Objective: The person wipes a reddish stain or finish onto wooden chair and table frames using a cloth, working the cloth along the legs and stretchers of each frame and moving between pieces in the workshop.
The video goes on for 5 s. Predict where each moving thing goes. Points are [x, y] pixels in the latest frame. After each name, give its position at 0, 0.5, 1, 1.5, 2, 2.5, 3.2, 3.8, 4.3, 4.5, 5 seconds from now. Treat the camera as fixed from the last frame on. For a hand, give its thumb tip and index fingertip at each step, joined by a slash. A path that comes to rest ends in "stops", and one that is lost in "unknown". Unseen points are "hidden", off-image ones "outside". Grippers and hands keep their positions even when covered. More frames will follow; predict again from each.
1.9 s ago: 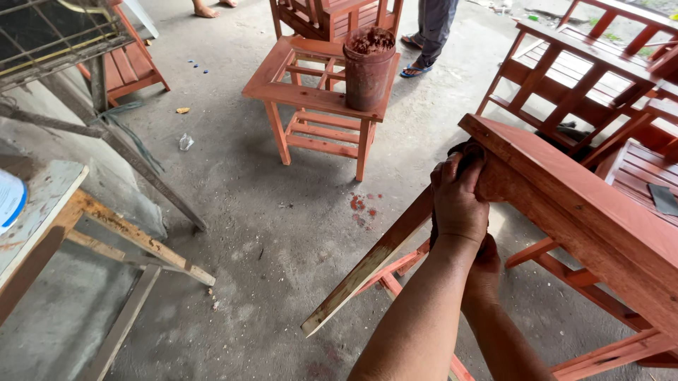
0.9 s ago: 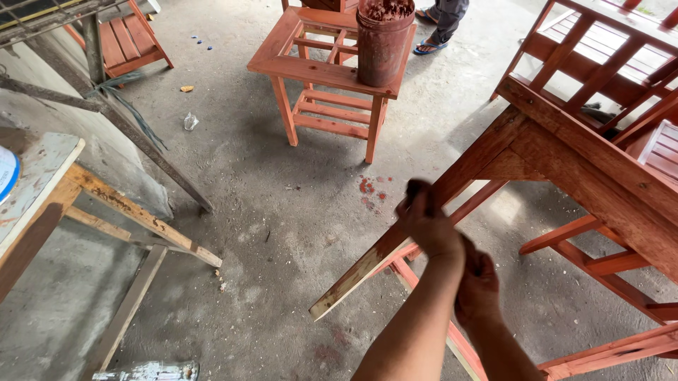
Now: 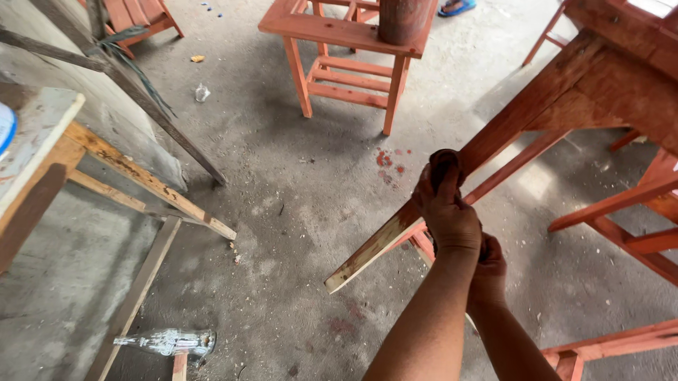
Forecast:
reddish-brown staining cloth: [447, 171] [428, 226] [395, 274] [370, 320] [363, 319] [381, 315] [472, 272] [554, 235] [516, 247] [513, 278] [529, 248]
left hand: [454, 194]/[457, 165] [433, 231]/[437, 216] [389, 269]/[387, 254] [337, 296]/[338, 290] [339, 298]/[333, 285] [357, 290]/[349, 275] [428, 231]/[420, 220] [545, 174]/[545, 148] [506, 195]/[498, 179] [528, 201]/[527, 189] [583, 192]/[560, 189]
right hand: [451, 247]/[467, 238] [433, 279]/[446, 272] [400, 307]/[409, 298] [368, 333]/[371, 318] [363, 333]/[364, 316] [384, 330]/[386, 312] [465, 283]/[474, 269] [536, 244]/[553, 235] [519, 281]/[526, 246] [531, 268]/[524, 242] [535, 221]/[553, 201]

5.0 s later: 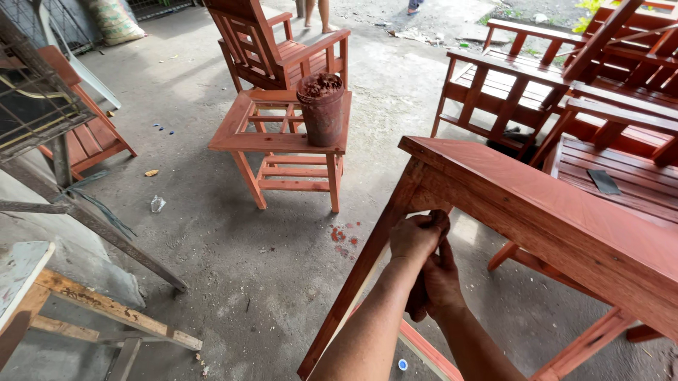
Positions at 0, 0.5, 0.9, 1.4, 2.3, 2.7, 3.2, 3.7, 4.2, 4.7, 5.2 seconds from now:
reddish-brown staining cloth: [424, 270] [433, 247] [455, 257] [492, 251] [457, 256] [453, 255] [448, 283] [455, 263] [439, 301] [465, 280] [447, 324]
left hand: [444, 219]/[433, 219] [411, 215]/[397, 193] [421, 234]/[423, 201] [427, 235]/[440, 214] [426, 242]/[442, 223] [427, 243]/[441, 223] [436, 251]/[444, 232] [420, 255]/[433, 238] [414, 280]/[427, 261] [422, 284]/[438, 268] [425, 309]/[442, 285]
right hand: [417, 247]/[432, 230] [433, 231]/[446, 215] [466, 246]/[479, 230] [518, 230]/[535, 223] [465, 246]/[477, 234] [460, 251]/[473, 239] [439, 272]/[453, 267] [449, 271]/[470, 254] [435, 303]/[455, 287] [462, 284]/[484, 267] [434, 324]/[452, 314]

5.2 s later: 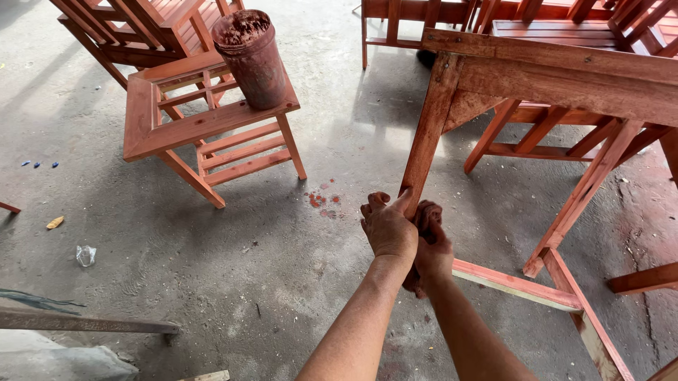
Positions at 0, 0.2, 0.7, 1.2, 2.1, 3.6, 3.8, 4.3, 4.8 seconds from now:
reddish-brown staining cloth: [424, 228] [424, 230] [446, 179] [427, 236] [419, 274] [413, 323] [425, 280] [402, 359] outside
left hand: [404, 222]/[411, 194] [399, 225]/[408, 196] [403, 224]/[413, 201] [403, 251]/[412, 226] [397, 284]/[408, 258] [402, 296]/[411, 258] [398, 294]/[411, 262] [397, 294]/[411, 258] [392, 301]/[405, 264]
right hand: [413, 234]/[424, 218] [416, 235]/[426, 216] [443, 188]/[455, 161] [421, 251]/[428, 228] [408, 287]/[421, 269] [396, 327]/[405, 315] [410, 306]/[422, 279] [376, 358]/[387, 349] [372, 363]/[377, 351]

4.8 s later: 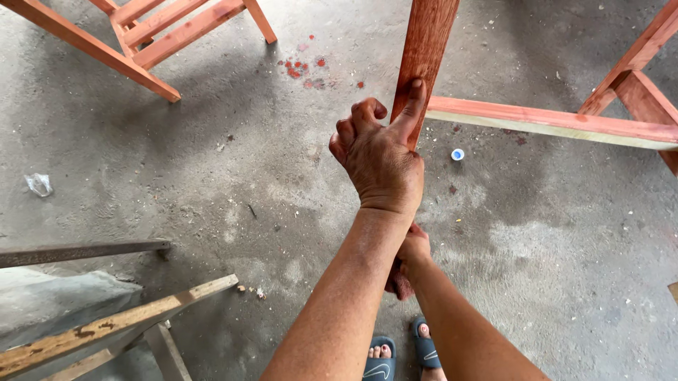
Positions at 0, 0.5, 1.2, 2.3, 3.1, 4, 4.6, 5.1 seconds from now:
reddish-brown staining cloth: [398, 277] [402, 289] [398, 290] [416, 122] outside outside outside outside
left hand: [404, 147]/[421, 82] [406, 137]/[426, 69] [412, 141]/[430, 75] [364, 56]/outside outside outside outside outside
right hand: [385, 233]/[390, 220] [388, 238]/[394, 226] [385, 241]/[377, 250] [409, 83]/[384, 81] outside outside outside outside

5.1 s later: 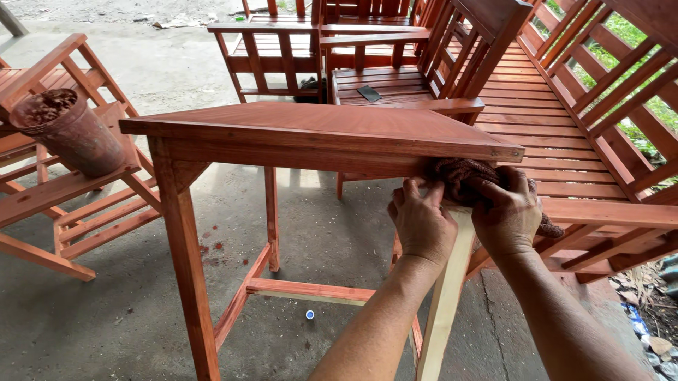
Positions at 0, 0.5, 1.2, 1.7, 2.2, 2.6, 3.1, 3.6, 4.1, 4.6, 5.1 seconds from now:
reddish-brown staining cloth: [466, 180] [467, 183] [450, 222] [425, 254] [421, 288] [419, 298] [437, 317] [444, 308] [448, 279] [430, 237] [422, 200]
left hand: [440, 210]/[442, 189] [460, 223]/[450, 181] [441, 259]/[444, 222] [420, 290]/[416, 256] [416, 325]/[414, 293] [421, 332]/[413, 296] [422, 293]/[409, 287] [428, 280]/[416, 284] [467, 302]/[454, 270] [432, 246]/[417, 227] [431, 217]/[423, 194]
right hand: [483, 199]/[471, 181] [474, 198]/[468, 187] [449, 240]/[452, 235] [427, 276]/[427, 271] [427, 309]/[425, 303] [427, 320]/[422, 310] [439, 309]/[440, 294] [448, 303]/[451, 294] [473, 276]/[444, 263] [484, 222]/[449, 227] [484, 187]/[460, 193]

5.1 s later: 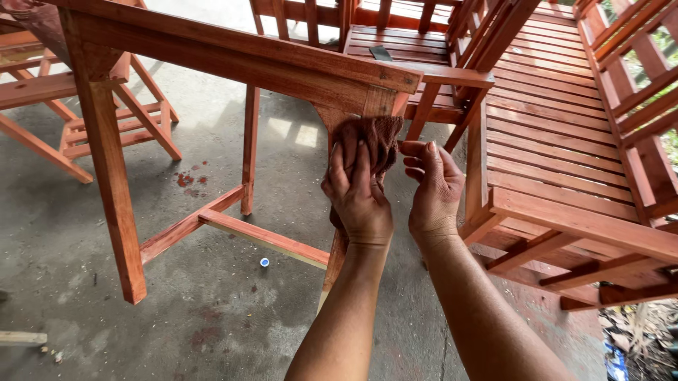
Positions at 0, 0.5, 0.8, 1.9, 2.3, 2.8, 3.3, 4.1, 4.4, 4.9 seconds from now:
reddish-brown staining cloth: [367, 148] [367, 128] [374, 128] [340, 213] [321, 260] [311, 307] [312, 328] [326, 307] [318, 325] [292, 317]
left hand: [375, 171]/[368, 141] [385, 120]/[371, 88] [381, 139]/[377, 113] [343, 223]/[331, 206] [325, 267]/[314, 254] [314, 310]/[300, 302] [319, 324]/[301, 321] [326, 314]/[312, 305] [318, 339]/[304, 325] [287, 325]/[277, 316]
right hand: [432, 144]/[408, 147] [433, 130]/[408, 135] [430, 141]/[408, 143] [361, 207]/[353, 217] [331, 254]/[327, 261] [308, 297]/[303, 305] [303, 319]/[299, 323] [318, 286]/[315, 290] [323, 274]/[320, 277] [324, 278]/[320, 279]

